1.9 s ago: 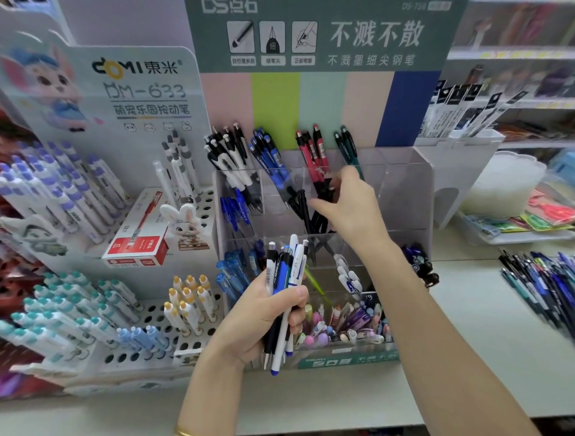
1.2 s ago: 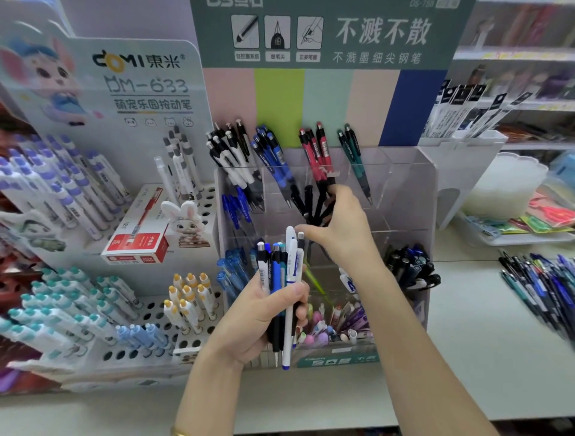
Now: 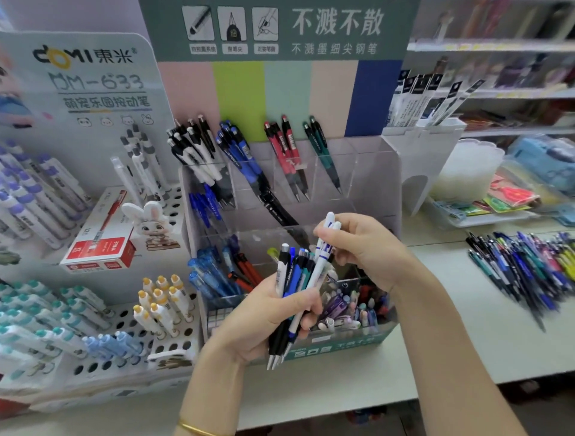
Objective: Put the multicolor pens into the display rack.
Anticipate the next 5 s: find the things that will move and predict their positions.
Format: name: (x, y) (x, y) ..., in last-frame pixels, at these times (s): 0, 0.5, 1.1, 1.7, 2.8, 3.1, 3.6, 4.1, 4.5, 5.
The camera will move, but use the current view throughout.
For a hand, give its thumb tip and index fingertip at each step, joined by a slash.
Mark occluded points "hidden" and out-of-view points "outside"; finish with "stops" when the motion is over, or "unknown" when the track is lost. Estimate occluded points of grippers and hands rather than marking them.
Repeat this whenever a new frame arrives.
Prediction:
bunch of assorted pens: (290, 301) (295, 303) (284, 300) (290, 303) (246, 261) (220, 252) (191, 230) (186, 227) (177, 232) (190, 232)
pair of white pens with blue trim: (317, 265) (341, 243) (333, 260) hidden hidden hidden hidden hidden hidden hidden
pair of black and white pens: hidden hidden hidden hidden (254, 229) (256, 128) (188, 126) (188, 139) stops
teal and black pen: hidden hidden hidden hidden hidden hidden (192, 218) (184, 215) (175, 222) (188, 223)
translucent blue pen: hidden hidden hidden hidden hidden hidden (190, 226) (182, 223) (173, 227) (186, 226)
left hand: (325, 297)/(323, 301) (324, 291)/(318, 301) (313, 290)/(316, 271) (317, 293)/(323, 287) (257, 265)/(259, 259) (238, 239)/(236, 239) (210, 206)/(220, 197) (201, 200)/(217, 190) (198, 202)/(208, 193) (205, 217)/(228, 191)
right hand: (315, 230)/(317, 241) (353, 205)/(344, 214) (324, 255)/(339, 273) (311, 244)/(308, 249) (250, 204)/(253, 210) (259, 111)/(265, 122) (186, 129)/(212, 132) (191, 139)/(203, 95) (183, 171)/(193, 144) (195, 126)/(189, 128)

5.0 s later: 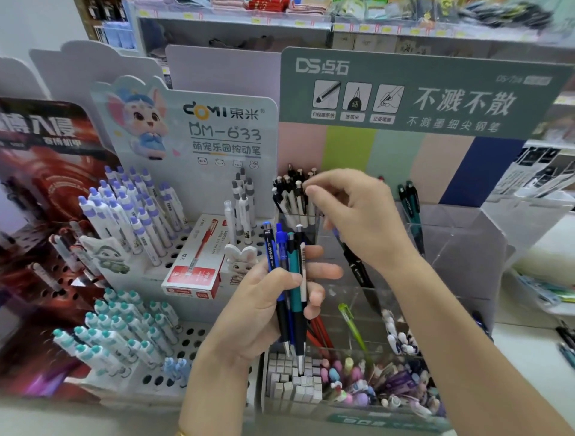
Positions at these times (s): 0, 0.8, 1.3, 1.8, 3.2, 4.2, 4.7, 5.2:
bunch of assorted pens: (287, 289) (337, 289) (340, 282) (359, 279) (301, 281) (282, 288) (276, 292) (272, 276)
teal and black pen: (295, 288) (347, 285) (354, 256) (483, 176) (424, 221) stops
black and white pen: (303, 279) (358, 277) (361, 272) (374, 265) (299, 187) hidden hidden hidden
translucent blue pen: (285, 283) (335, 289) (339, 279) (358, 279) (305, 276) (287, 274) (313, 239) (299, 245)
left hand: (306, 280)/(327, 253) (358, 269)/(373, 256) (364, 261)/(383, 257) (381, 266)/(394, 256) (306, 264)/(325, 256) (287, 271)/(314, 257) (287, 276)/(307, 264) (274, 258)/(297, 247)
right hand: (309, 189)/(302, 188) (343, 243)/(345, 247) (359, 224)/(351, 229) (501, 158)/(501, 151) (293, 173)/(308, 169) (304, 195)/(309, 199) (337, 201)/(330, 199) (297, 264)/(312, 247)

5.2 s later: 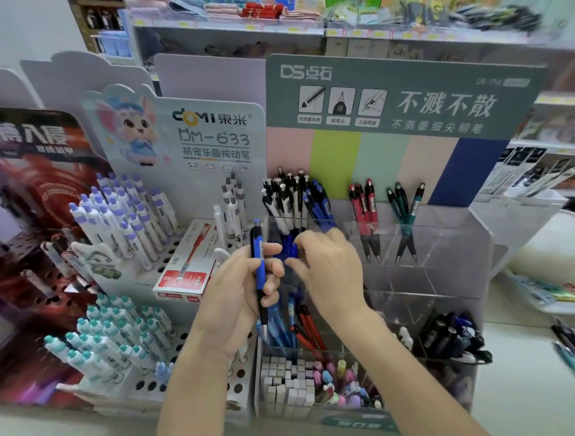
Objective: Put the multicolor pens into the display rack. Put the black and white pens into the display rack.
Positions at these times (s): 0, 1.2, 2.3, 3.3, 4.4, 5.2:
bunch of black, white and blue pens: hidden hidden outside outside (570, 358) (568, 352)
left hand: (262, 261)/(284, 249) (338, 277)/(352, 266) outside outside outside/(544, 350) (572, 359)/(546, 348)
right hand: (287, 266)/(301, 249) (367, 216)/(375, 210) outside outside outside outside

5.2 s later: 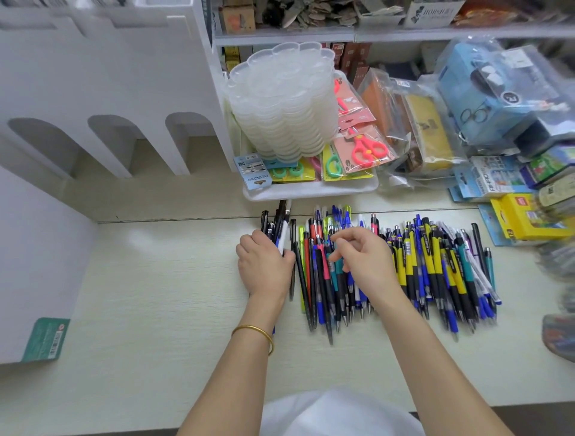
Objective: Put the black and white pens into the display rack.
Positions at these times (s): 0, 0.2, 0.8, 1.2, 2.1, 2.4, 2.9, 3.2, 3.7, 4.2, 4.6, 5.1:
bunch of black, white and blue pens: (277, 243) (275, 242) (276, 251) (262, 264) (296, 190) (308, 199) (305, 187) (316, 221) (216, 334) outside outside outside
white pen with blue trim: hidden hidden hidden hidden (309, 174) (324, 179) (326, 165) (343, 192) (239, 321) outside outside outside
red pen: hidden hidden hidden hidden hidden hidden hidden hidden (234, 296) outside outside outside
left hand: (282, 249)/(260, 241) (280, 249)/(260, 239) (278, 268)/(262, 254) (275, 268)/(253, 258) (327, 206)/(308, 178) (336, 224)/(323, 195) (334, 201)/(314, 173) (349, 232)/(325, 207) (262, 341)/(250, 308) outside outside outside
right hand: (341, 238)/(331, 235) (340, 238)/(331, 235) (339, 238)/(329, 235) (333, 245)/(323, 242) (327, 221)/(294, 220) (326, 205)/(307, 191) (328, 197)/(297, 189) (321, 212)/(294, 205) (279, 300)/(242, 313) outside outside outside

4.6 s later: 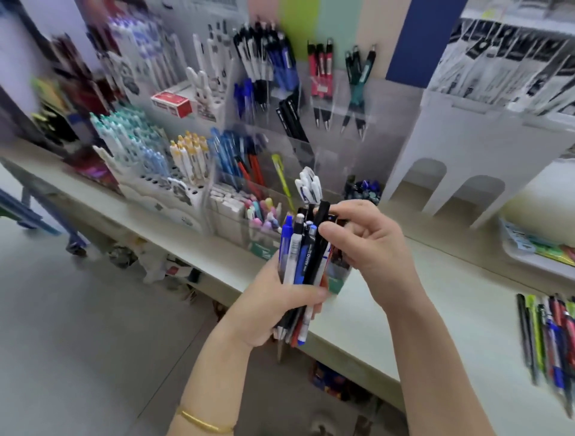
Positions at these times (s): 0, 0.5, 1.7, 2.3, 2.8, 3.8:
bunch of black, white and blue pens: (302, 270) (245, 201) (239, 150) (238, 149) (245, 155) (254, 168)
slim black pens: (314, 247) (257, 181) (256, 143) (306, 108) (279, 89) (279, 89)
slim black pens: hidden hidden hidden hidden (261, 131) (310, 141)
white pen with blue trim: (314, 283) (254, 228) (253, 141) (248, 151) (255, 161) (261, 176)
red pen: (305, 310) (244, 243) hidden (257, 147) (264, 157) (276, 170)
left hand: (325, 292)/(321, 267) (269, 206)/(270, 194) (255, 155)/(258, 156) (246, 159)/(262, 166) (252, 168)/(265, 168) (261, 179)/(273, 181)
right hand: (312, 223)/(319, 209) (256, 146)/(256, 143) (281, 117)/(279, 116) (298, 111)/(304, 109) (255, 106)/(265, 130) (345, 98)/(326, 110)

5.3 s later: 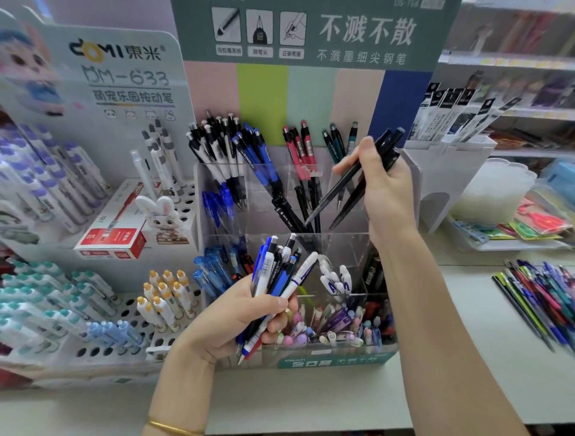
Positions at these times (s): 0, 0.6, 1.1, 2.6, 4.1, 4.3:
bunch of black, white and blue pens: (272, 295) (258, 291) (253, 289) (298, 285) (213, 297) (224, 293)
slim black pens: (308, 205) (308, 205) (287, 198) (290, 215) stops
slim black pens: (355, 180) (320, 201) (298, 199) (297, 214) stops
white pen with blue trim: (283, 301) (269, 295) (264, 292) (337, 280) hidden hidden
red pen: hidden hidden (268, 274) (315, 286) (255, 271) hidden
left hand: (293, 306)/(294, 304) (279, 304)/(283, 298) (275, 300)/(280, 281) (319, 295)/(330, 269) (240, 305)/(249, 270) (252, 298)/(259, 270)
right hand: (363, 138)/(346, 162) (298, 200)/(332, 187) (276, 204)/(302, 188) (344, 253)/(344, 267) (255, 270)/(267, 269) (264, 245)/(257, 252)

